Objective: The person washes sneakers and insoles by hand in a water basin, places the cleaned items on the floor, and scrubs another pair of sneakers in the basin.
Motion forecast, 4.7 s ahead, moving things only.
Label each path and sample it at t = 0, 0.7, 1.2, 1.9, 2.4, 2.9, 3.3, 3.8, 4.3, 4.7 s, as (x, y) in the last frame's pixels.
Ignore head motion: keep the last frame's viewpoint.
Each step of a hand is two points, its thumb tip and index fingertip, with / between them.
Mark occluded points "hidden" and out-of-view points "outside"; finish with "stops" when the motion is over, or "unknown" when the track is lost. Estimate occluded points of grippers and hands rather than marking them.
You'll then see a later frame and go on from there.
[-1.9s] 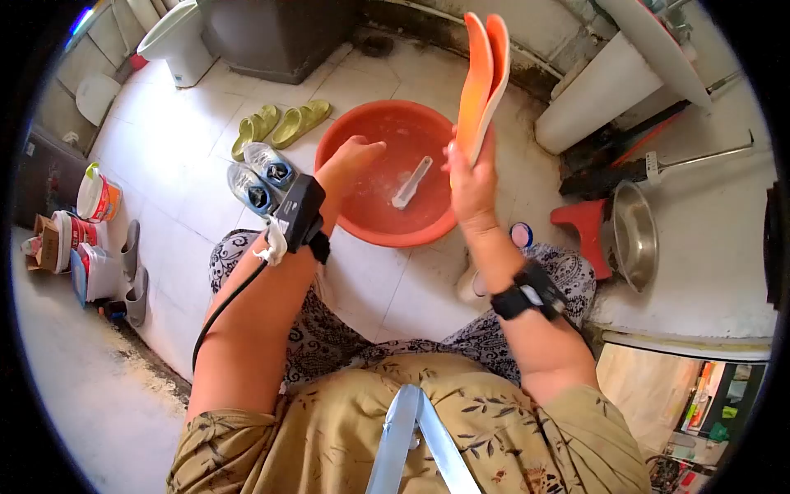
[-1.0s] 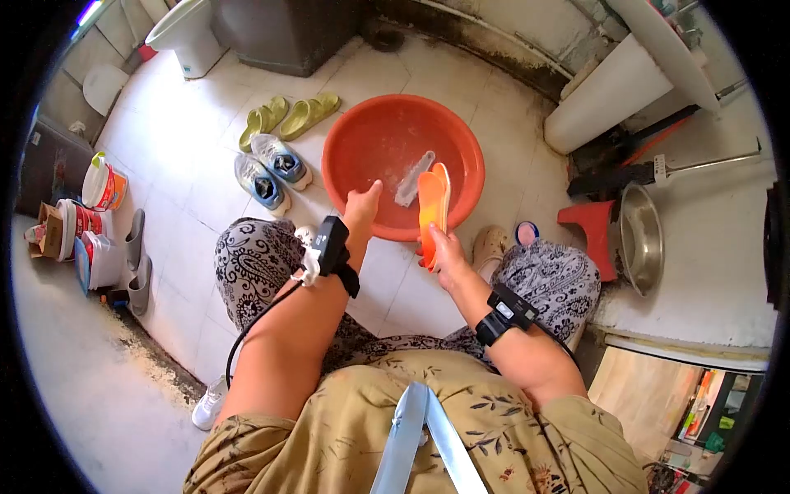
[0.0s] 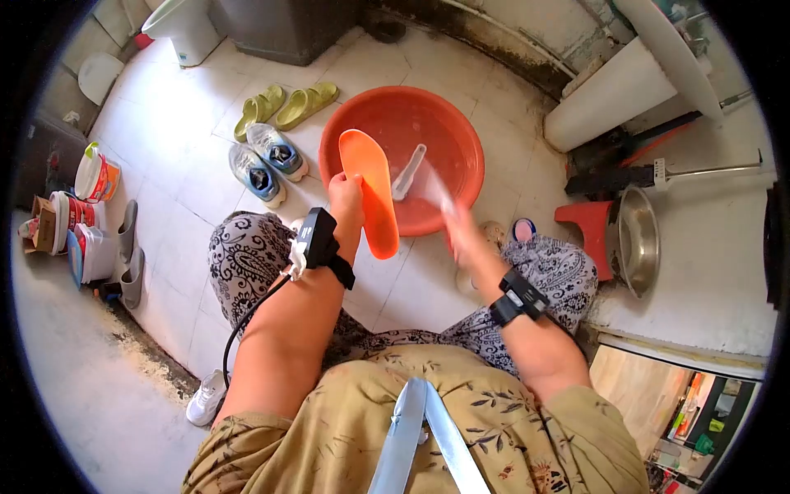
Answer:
orange insole: (370, 191) (381, 177) (388, 181) (409, 206) (420, 252) (635, 159) (629, 254) (625, 255) (627, 260) (628, 264)
orange insole: (442, 204) (434, 222) (408, 253) (429, 192) (442, 222) (642, 167) (639, 262) (631, 258) stops
left hand: (359, 169)/(361, 167) (363, 158)/(367, 151) (362, 152)/(380, 152) (344, 162)/(348, 170) (347, 156)/(355, 160) (351, 160)/(348, 168) (366, 168)/(359, 173) (387, 178)/(381, 182) (376, 144)/(377, 148) (272, 90)/(271, 95)
right hand: (451, 194)/(460, 176) (434, 225)/(426, 233) (404, 202)/(390, 198) (417, 215)/(433, 184) (435, 235)/(444, 207) (622, 188)/(640, 187) (625, 264)/(637, 267) (623, 257)/(627, 270) (610, 194)/(613, 188) (452, 144)/(449, 126)

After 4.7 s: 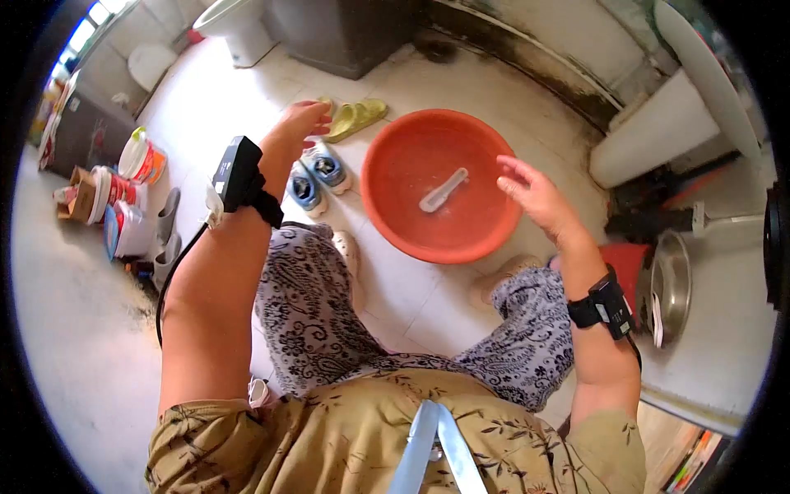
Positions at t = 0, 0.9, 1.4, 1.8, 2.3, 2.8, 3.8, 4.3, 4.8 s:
blue and grey sneaker: (305, 189) (305, 189) (303, 163) (328, 140) (430, 151) (430, 169) (427, 192) (423, 195) (423, 178)
blue and grey sneaker: (327, 165) (327, 165) (334, 164) (350, 115) (463, 169) (467, 187) (463, 203) (465, 192) (458, 189)
left hand: (324, 106)/(323, 111) (339, 194)/(328, 178) (312, 173)/(309, 169) (327, 103)/(329, 101) (443, 170)/(438, 162) (434, 205)/(431, 192) (433, 201)/(432, 191) (425, 189)/(403, 168) (437, 190)/(416, 168)
right hand: (497, 185)/(496, 165) (442, 188)/(439, 179) (446, 191)/(443, 179) (469, 168)/(467, 157) (486, 178)/(493, 180) (457, 206)/(460, 179) (467, 207)/(460, 193) (480, 181)/(484, 176) (455, 205)/(456, 181)

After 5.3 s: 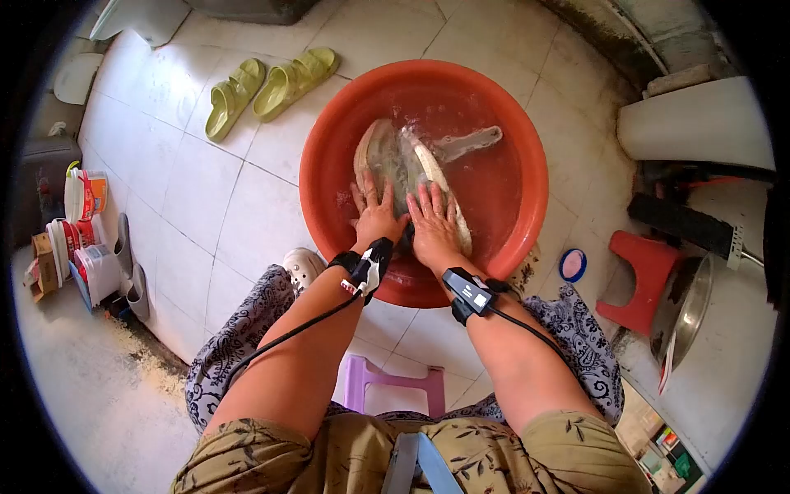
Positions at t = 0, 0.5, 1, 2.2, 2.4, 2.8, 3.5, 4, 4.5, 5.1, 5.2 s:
blue and grey sneaker: (380, 173) (333, 144) (348, 159) (414, 190) (419, 197) (381, 227) (321, 334) stops
blue and grey sneaker: (432, 185) (405, 155) (449, 165) (474, 184) (466, 184) (480, 192) (477, 209) (512, 199) (542, 188) (482, 188) (462, 206)
left hand: (402, 214)/(387, 176) (387, 202)/(367, 167) (383, 198)/(359, 151) (410, 232)/(388, 190) (413, 219)/(374, 175) (395, 222)/(367, 188) (405, 200)/(415, 203) (379, 187)/(425, 180) (398, 195)/(475, 200) (379, 174)/(460, 180) (376, 172)/(469, 174)
right hand: (418, 217)/(412, 190) (416, 199)/(415, 177) (439, 198)/(472, 158) (441, 219)/(450, 195) (446, 213)/(473, 185) (458, 233)/(500, 190) (470, 275)/(514, 183) (520, 318)/(543, 191) (538, 333)/(565, 176) (513, 311)/(563, 174) unknown

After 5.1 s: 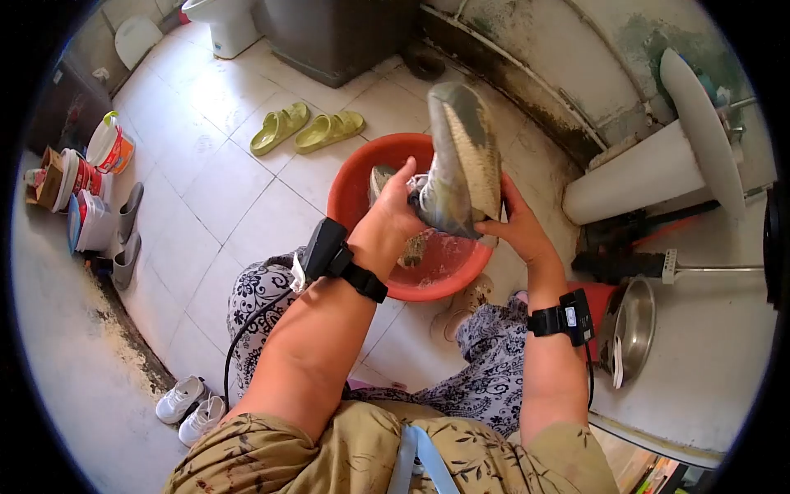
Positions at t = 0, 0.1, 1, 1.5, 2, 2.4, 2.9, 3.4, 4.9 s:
blue and grey sneaker: (459, 163) (451, 169) (433, 157) (466, 154) (444, 148) (457, 157) (473, 150) (466, 137) (459, 158)
left hand: (418, 153)/(450, 164) (420, 147)/(454, 157) (392, 156)/(419, 158) (432, 181)/(440, 194) (444, 183)/(446, 201) (439, 182)/(443, 206) (427, 149)/(444, 173) (423, 130)/(445, 152) (454, 152)/(469, 163)

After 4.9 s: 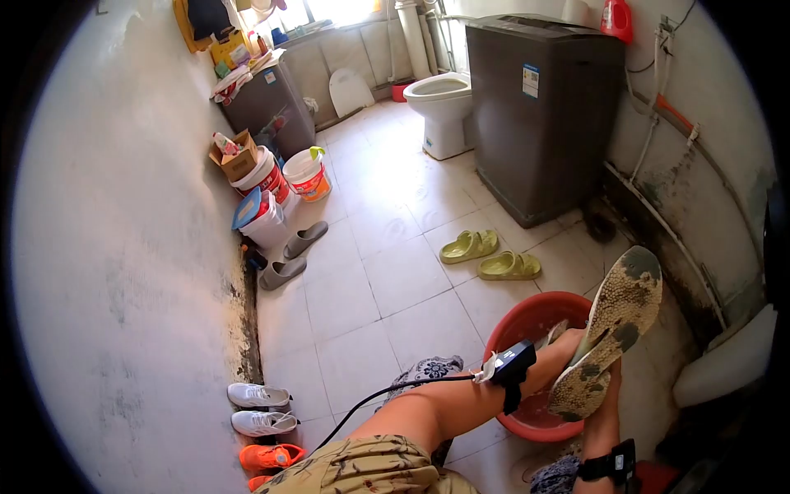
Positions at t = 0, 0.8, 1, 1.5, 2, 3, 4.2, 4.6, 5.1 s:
blue and grey sneaker: (605, 333) (610, 349) (612, 352) (609, 353) (614, 346) (633, 347) (616, 327) (594, 325) (589, 329)
left hand: (603, 329)/(609, 340) (602, 333)/(607, 350) (605, 332)/(610, 348) (592, 338)/(598, 352) (583, 348)/(588, 362) (600, 349)/(604, 362) (599, 330)/(592, 315) (595, 325)/(595, 327) (592, 333)/(587, 322)
right hand: (617, 348)/(603, 334) (625, 348)/(613, 337) (628, 350)/(615, 338) (624, 367)/(609, 356) (626, 348)/(609, 336) (642, 337)/(624, 324) (640, 339)/(627, 327) (627, 336)/(614, 342) (632, 335)/(626, 328)

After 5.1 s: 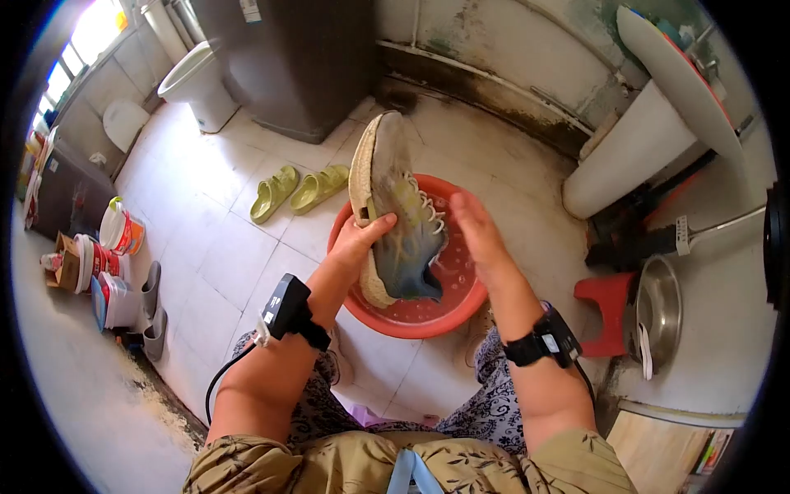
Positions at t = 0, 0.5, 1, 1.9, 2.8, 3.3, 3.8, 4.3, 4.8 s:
blue and grey sneaker: (393, 210) (396, 221) (394, 225) (381, 225) (390, 220) (397, 219) (388, 197) (429, 191) (411, 173)
left hand: (393, 215)/(391, 203) (392, 217)/(390, 205) (385, 212)/(393, 205) (350, 185)/(375, 185) (389, 211)/(383, 187) (398, 199)/(400, 186) (396, 192)/(373, 157) (451, 209)/(389, 148) (416, 216)/(390, 187)
right hand: (449, 190)/(443, 184) (403, 212)/(417, 181) (420, 266)/(415, 197) (417, 239)/(403, 206) (413, 210)/(429, 184) (408, 196)/(413, 196) (429, 189)/(407, 190) (470, 177)/(429, 170) (463, 171)/(426, 176)

